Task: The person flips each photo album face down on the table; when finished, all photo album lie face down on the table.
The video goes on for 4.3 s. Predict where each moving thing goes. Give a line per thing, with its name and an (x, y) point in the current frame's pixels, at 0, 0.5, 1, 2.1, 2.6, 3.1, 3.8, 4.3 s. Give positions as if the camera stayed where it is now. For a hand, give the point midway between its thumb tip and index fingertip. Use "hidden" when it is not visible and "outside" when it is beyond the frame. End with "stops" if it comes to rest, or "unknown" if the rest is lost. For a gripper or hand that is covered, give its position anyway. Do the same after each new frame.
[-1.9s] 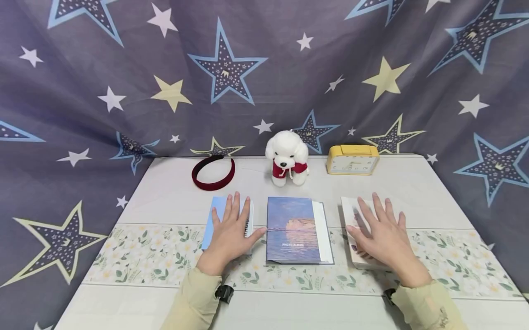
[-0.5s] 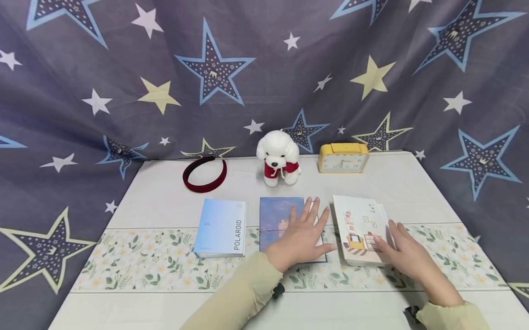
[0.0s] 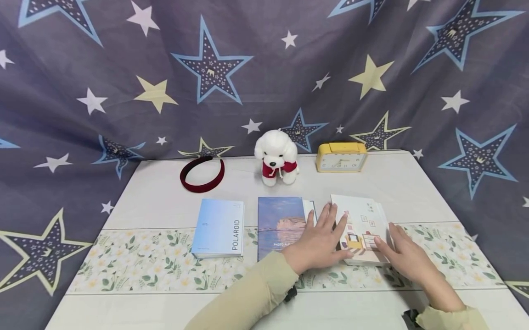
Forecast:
white illustrated photo album: (360, 229) (360, 229) (359, 228) (356, 228) (357, 228) (357, 227) (355, 227) (349, 226)
left hand: (344, 232) (343, 235) (340, 236) (336, 236) (334, 237) (338, 236) (348, 226) (345, 218)
right hand: (376, 230) (379, 225) (392, 219) (392, 218) (393, 216) (384, 214) (371, 212) (364, 211)

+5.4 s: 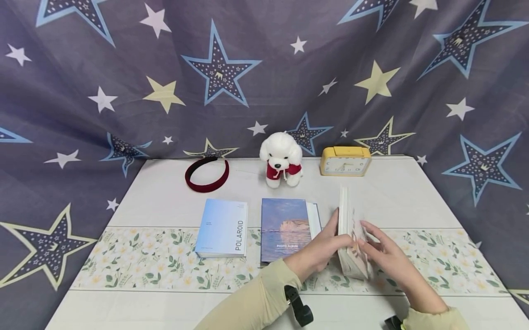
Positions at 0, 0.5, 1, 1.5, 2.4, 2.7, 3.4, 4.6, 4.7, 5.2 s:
white illustrated photo album: (351, 234) (358, 233) (364, 232) (364, 232) (361, 230) (360, 229) (360, 231) (365, 232) stops
left hand: (344, 220) (342, 219) (342, 222) (342, 229) (342, 238) (347, 241) (347, 244) (293, 239) (292, 240) (287, 239)
right hand: (353, 228) (362, 229) (367, 230) (368, 238) (367, 240) (367, 240) (361, 239) (310, 230) (308, 230) (309, 223)

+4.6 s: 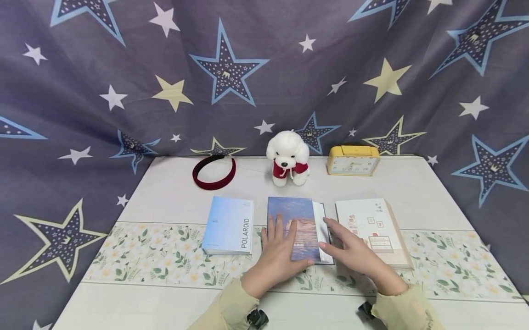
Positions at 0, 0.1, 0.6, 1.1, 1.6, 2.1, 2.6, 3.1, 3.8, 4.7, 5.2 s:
left hand: (299, 239) (298, 239) (293, 238) (290, 237) (288, 230) (291, 225) (295, 221) (296, 219) (293, 214) (280, 211) (276, 215)
right hand: (316, 230) (314, 230) (315, 222) (322, 218) (327, 215) (317, 221) (311, 224) (307, 227) (302, 233) (302, 238) (307, 234)

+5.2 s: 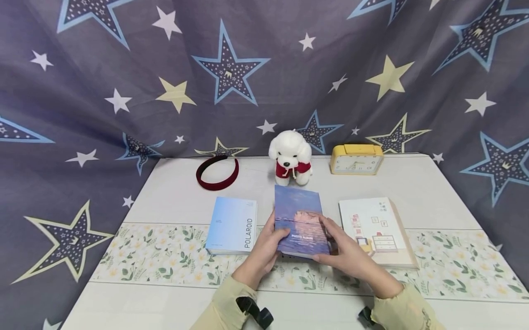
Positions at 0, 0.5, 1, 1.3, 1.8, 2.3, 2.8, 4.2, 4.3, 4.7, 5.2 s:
left hand: (279, 215) (276, 217) (285, 226) (289, 231) (290, 234) (289, 238) unknown
right hand: (310, 234) (314, 232) (313, 236) (314, 236) (313, 237) (311, 238) (310, 239) (296, 238) (293, 238) (274, 241) (259, 236)

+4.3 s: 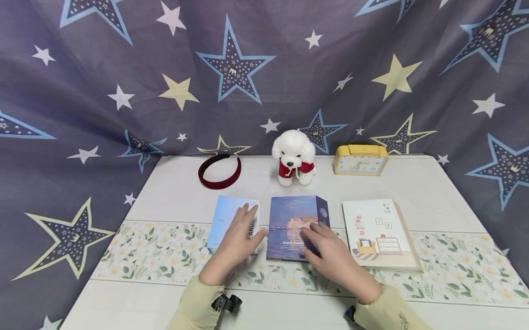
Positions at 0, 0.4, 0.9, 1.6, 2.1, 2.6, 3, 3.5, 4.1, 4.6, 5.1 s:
left hand: (257, 218) (237, 217) (228, 222) (229, 226) (230, 225) (229, 225) (226, 224) stops
right hand: (295, 239) (276, 241) (262, 237) (246, 235) (244, 234) (244, 234) (246, 229) (250, 224) stops

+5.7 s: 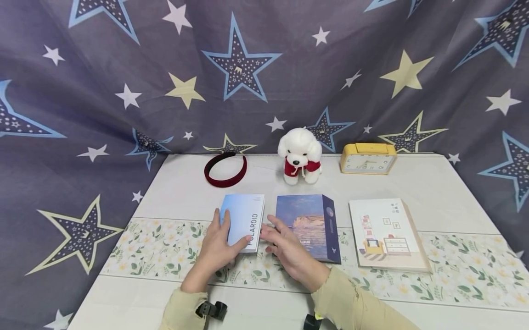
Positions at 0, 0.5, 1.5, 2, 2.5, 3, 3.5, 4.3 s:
left hand: (233, 223) (241, 221) (237, 215) (240, 215) (239, 216) (231, 213) (217, 213) (227, 226)
right hand: (260, 223) (257, 225) (251, 226) (249, 228) (244, 232) (241, 239) (247, 237) (252, 233)

